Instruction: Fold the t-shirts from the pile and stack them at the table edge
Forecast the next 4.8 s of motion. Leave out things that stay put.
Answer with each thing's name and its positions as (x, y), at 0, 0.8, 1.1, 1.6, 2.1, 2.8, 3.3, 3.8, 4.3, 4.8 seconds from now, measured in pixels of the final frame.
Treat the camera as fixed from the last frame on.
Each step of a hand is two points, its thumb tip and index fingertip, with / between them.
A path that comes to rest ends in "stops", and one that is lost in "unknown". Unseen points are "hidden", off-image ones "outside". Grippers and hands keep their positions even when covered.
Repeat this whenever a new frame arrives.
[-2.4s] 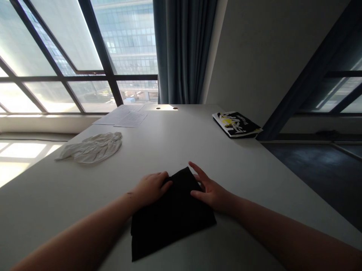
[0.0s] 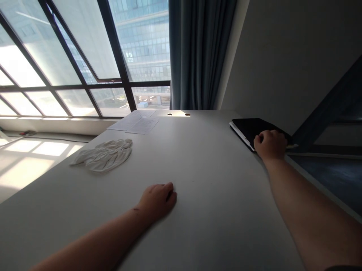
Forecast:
white t-shirt: (105, 155) (106, 153) (145, 151) (178, 159) (178, 155) (184, 159) (195, 166) (199, 171) (195, 165) (207, 187)
left hand: (173, 193)/(170, 196) (125, 159)/(116, 156) (155, 162)/(151, 156) (198, 181)/(185, 166) (181, 170)/(178, 161) (187, 181)/(191, 176) (162, 147)/(164, 149) (154, 149)/(152, 150) (177, 181)/(177, 177) (174, 156)/(169, 158)
right hand: (258, 138)/(259, 138) (230, 155)/(231, 157) (220, 159)/(219, 156) (222, 161)/(220, 155) (211, 165)/(205, 159) (206, 169)/(200, 156) (221, 151)/(221, 155) (235, 151)/(234, 152) (206, 183)/(202, 181) (212, 167)/(211, 163)

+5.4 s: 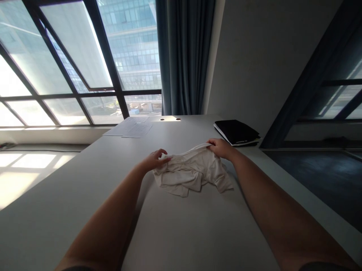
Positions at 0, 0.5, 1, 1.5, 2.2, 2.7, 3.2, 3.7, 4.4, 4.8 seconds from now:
white t-shirt: (191, 170) (193, 173) (187, 201) (188, 207) (169, 179) (183, 171) (188, 170) (190, 209) (190, 188) (188, 186)
left hand: (170, 160)/(167, 156) (160, 157)/(159, 154) unknown
right hand: (207, 147)/(206, 148) (198, 161)/(197, 162) (183, 200)/(179, 201) (189, 166)/(178, 161) (182, 172)/(181, 167) (203, 147)/(210, 146) (206, 152)/(205, 150) (210, 174)/(207, 170) (202, 160)/(201, 155) (223, 160)/(225, 156)

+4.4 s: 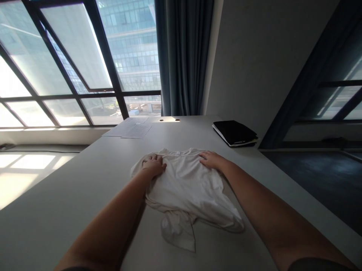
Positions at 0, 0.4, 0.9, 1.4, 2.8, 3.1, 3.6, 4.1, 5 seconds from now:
white t-shirt: (188, 188) (187, 187) (187, 187) (186, 189) (187, 189) (188, 189) (187, 181) (181, 171) (185, 171)
left hand: (165, 164)/(162, 158) (142, 163)/(139, 158) (132, 156)/(130, 156) (122, 157)/(124, 155) (158, 165)/(157, 164) (166, 154)/(164, 154) (168, 142)/(166, 138) (178, 234)/(182, 214) (140, 188)/(139, 190)
right hand: (200, 160)/(199, 156) (221, 160)/(223, 156) (233, 152)/(237, 149) (234, 156)/(232, 152) (210, 157)/(208, 157) (196, 152)/(195, 151) (197, 143)/(197, 140) (200, 207)/(199, 200) (239, 194)/(244, 196)

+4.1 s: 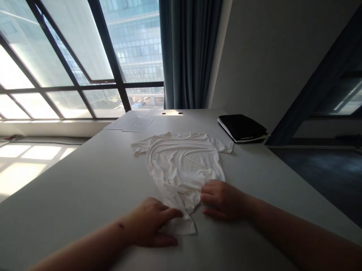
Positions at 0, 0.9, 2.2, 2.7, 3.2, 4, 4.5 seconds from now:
white t-shirt: (183, 167) (186, 167) (190, 189) (187, 200) (185, 200) (185, 185) (190, 181)
left hand: (176, 234)/(181, 213) (136, 186)/(136, 187) (98, 262)/(104, 267) outside (148, 161)/(147, 153) (160, 144)/(158, 141) (173, 138)/(172, 138)
right hand: (201, 206)/(200, 199) (246, 196)/(251, 198) (315, 270)/(302, 269) outside (221, 161)/(220, 154) (214, 145)/(213, 141) unknown

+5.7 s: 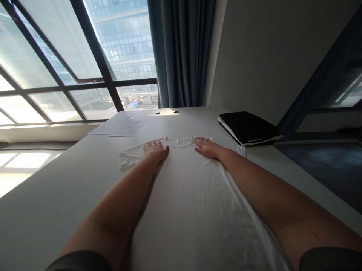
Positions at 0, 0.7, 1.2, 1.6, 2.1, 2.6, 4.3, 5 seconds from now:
white t-shirt: (191, 196) (191, 196) (181, 203) (181, 202) (181, 200) (180, 201) (181, 199) hidden
left hand: (167, 146)/(158, 142) (159, 144)/(150, 142) (125, 156)/(118, 154) (123, 155)/(118, 157) (123, 154)/(121, 151) (132, 151)/(133, 143) (124, 153)/(124, 154) unknown
right hand: (194, 149)/(193, 141) (230, 154)/(229, 147) (240, 152)/(245, 152) (242, 147)/(239, 141) (203, 151)/(196, 142) (193, 167)/(190, 156) stops

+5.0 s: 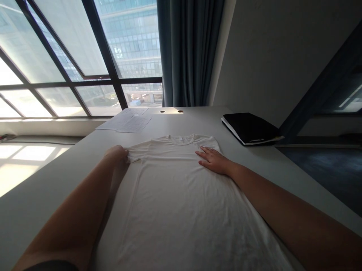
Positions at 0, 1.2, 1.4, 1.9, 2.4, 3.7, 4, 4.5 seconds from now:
white t-shirt: hidden (185, 193) (185, 193) (185, 193) (185, 193) (190, 200) (189, 203) (202, 199)
right hand: (199, 162)/(196, 152) (199, 162)/(196, 152) (199, 162)/(195, 152) (203, 158)/(200, 148) (213, 192)/(205, 173) (145, 144)/(145, 140) (156, 133)/(154, 134) (178, 139)/(178, 138)

